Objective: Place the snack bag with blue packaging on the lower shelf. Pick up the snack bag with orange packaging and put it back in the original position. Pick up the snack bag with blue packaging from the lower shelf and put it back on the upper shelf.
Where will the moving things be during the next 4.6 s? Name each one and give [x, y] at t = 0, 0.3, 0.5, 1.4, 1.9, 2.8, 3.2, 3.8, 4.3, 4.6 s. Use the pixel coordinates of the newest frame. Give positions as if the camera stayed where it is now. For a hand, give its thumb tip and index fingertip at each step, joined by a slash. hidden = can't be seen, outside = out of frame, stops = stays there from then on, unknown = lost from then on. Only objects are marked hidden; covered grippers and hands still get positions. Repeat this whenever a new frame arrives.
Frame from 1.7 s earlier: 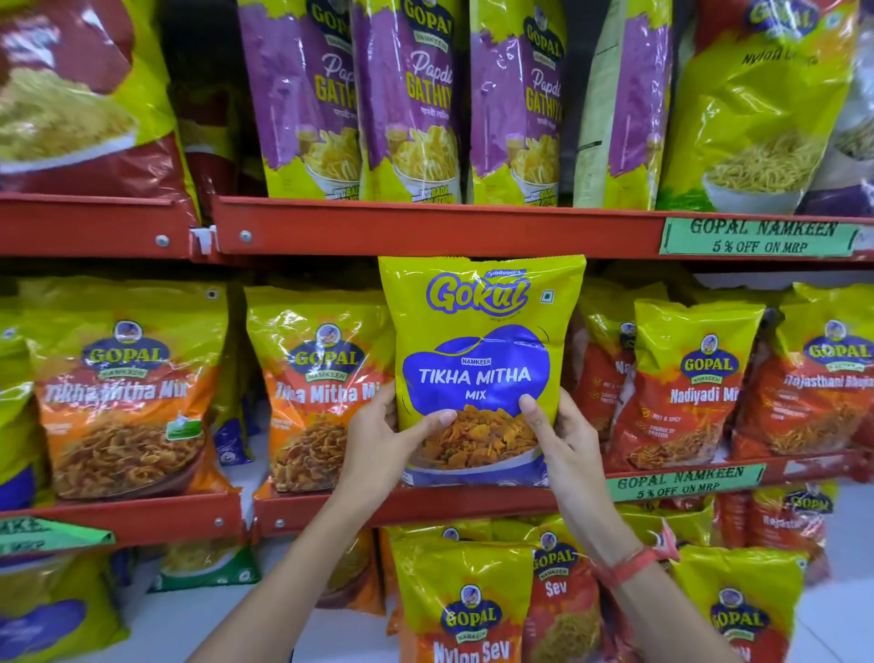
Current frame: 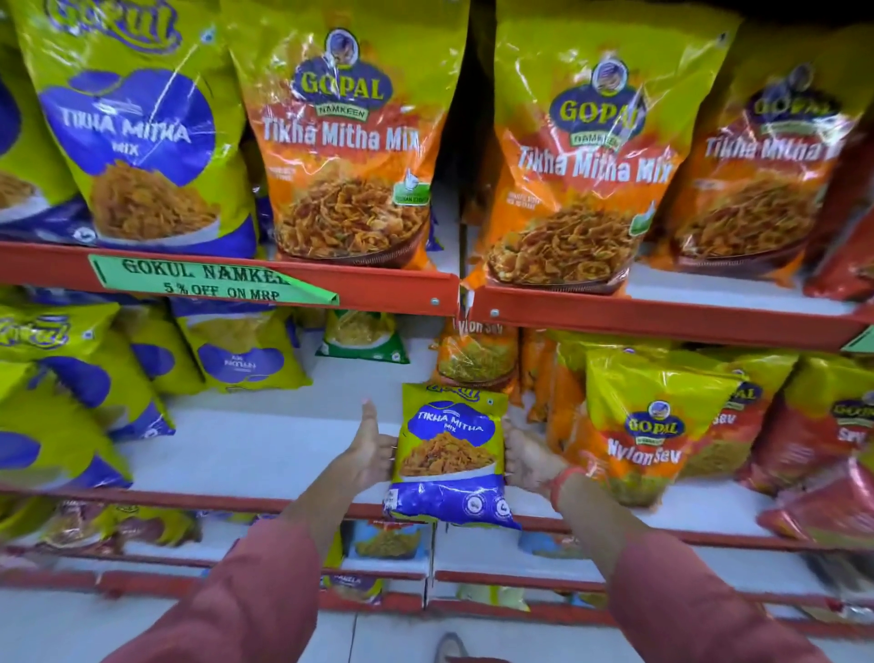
blue and yellow Gokul Tikha Mitha Mix bag: [451, 454] [459, 433] [459, 433] [459, 433] [459, 433] [459, 433] [459, 433] [459, 433] [459, 433] [457, 449]
orange and yellow Gopal Tikha Mitha Mix bag: [348, 134] [348, 134] [348, 134] [350, 135] [411, 97] outside [833, 185] [776, 167] stops
left hand: [372, 398]/[419, 455] [378, 366]/[401, 409] [372, 296]/[415, 344] [326, 209]/[294, 169] [343, 216]/[314, 151] [793, 237]/[753, 197] [770, 243]/[735, 216] [625, 267]/[638, 270] [439, 395]/[454, 396] [431, 428]/[402, 430]
right hand: [498, 422]/[488, 437] [482, 376]/[482, 392] [483, 300]/[472, 318] [371, 203]/[384, 175] [453, 204]/[465, 168] outside [854, 247]/[850, 231] [765, 274]/[757, 253] [514, 422]/[506, 415] [478, 422]/[494, 436]

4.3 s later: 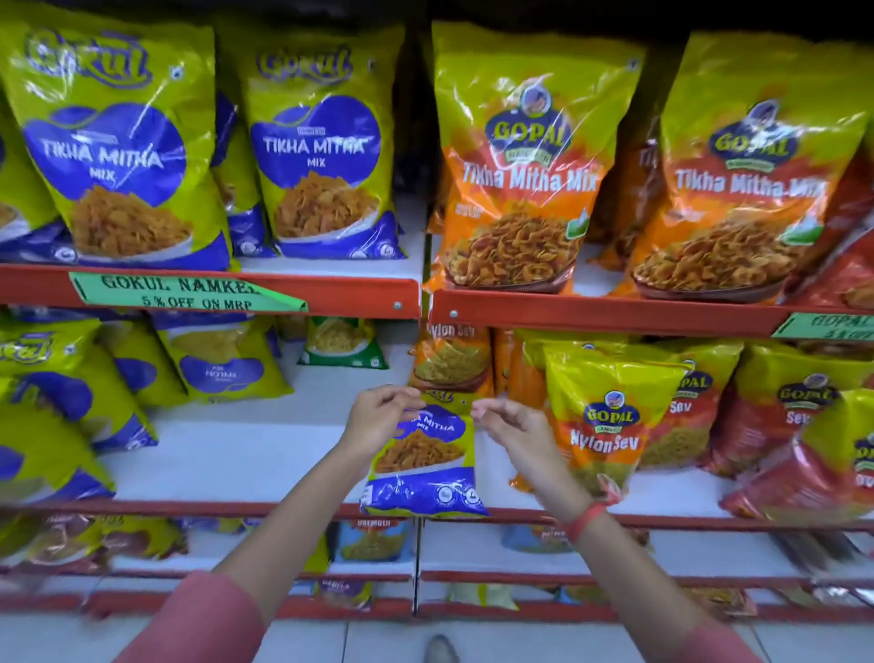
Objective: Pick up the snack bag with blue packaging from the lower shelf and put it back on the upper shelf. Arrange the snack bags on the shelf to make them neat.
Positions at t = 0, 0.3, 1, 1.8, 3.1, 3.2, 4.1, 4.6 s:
blue and yellow Gokul Tikha Mitha Mix bag: [426, 455] [428, 447] [420, 452] [349, 385] [291, 157] [291, 166] [309, 159] [321, 168]
left hand: [406, 394]/[421, 395] [405, 429]/[379, 433] [368, 440]/[384, 471] [258, 372]/[298, 386] [187, 79]/[206, 97] [169, 75]/[208, 100] [289, 166]/[249, 109] [317, 170]/[287, 102]
right hand: [476, 416]/[469, 411] [449, 421]/[467, 435] [456, 436]/[467, 467] [416, 362]/[402, 384] [373, 101]/[394, 68] [373, 88]/[385, 77] [314, 191]/[341, 128] [354, 213]/[377, 141]

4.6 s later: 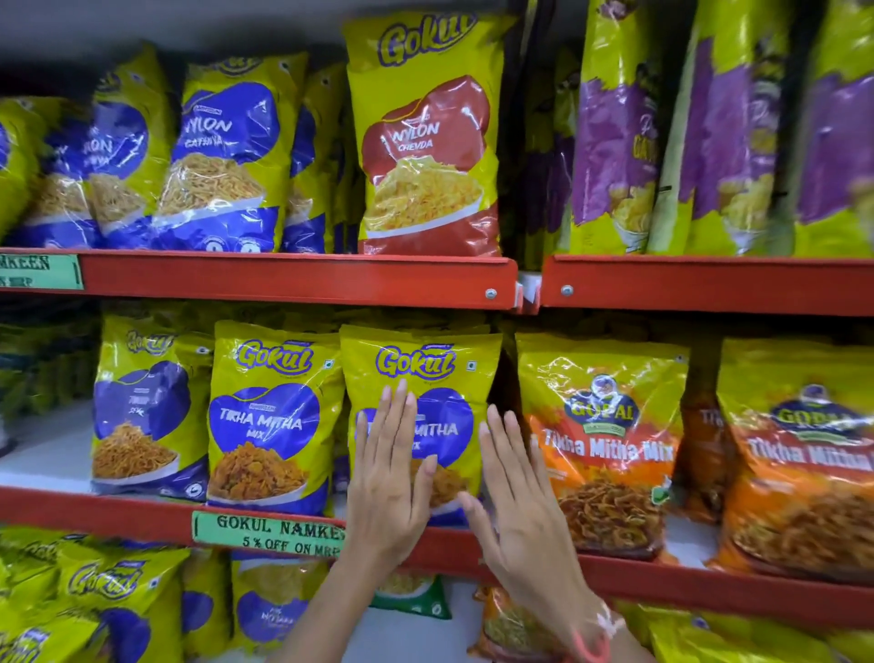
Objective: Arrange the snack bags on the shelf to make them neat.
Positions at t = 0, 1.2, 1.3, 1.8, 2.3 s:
orange and yellow Gopal Tikha Mitha Mix bag: [802, 458] outside outside outside [805, 456]
left hand: [431, 447]/[412, 394] [795, 379]/[768, 371] [811, 372]/[778, 368] [772, 370]/[740, 349] [814, 453]/[761, 398]
right hand: [459, 485]/[478, 422] outside outside outside [854, 484]/[864, 435]

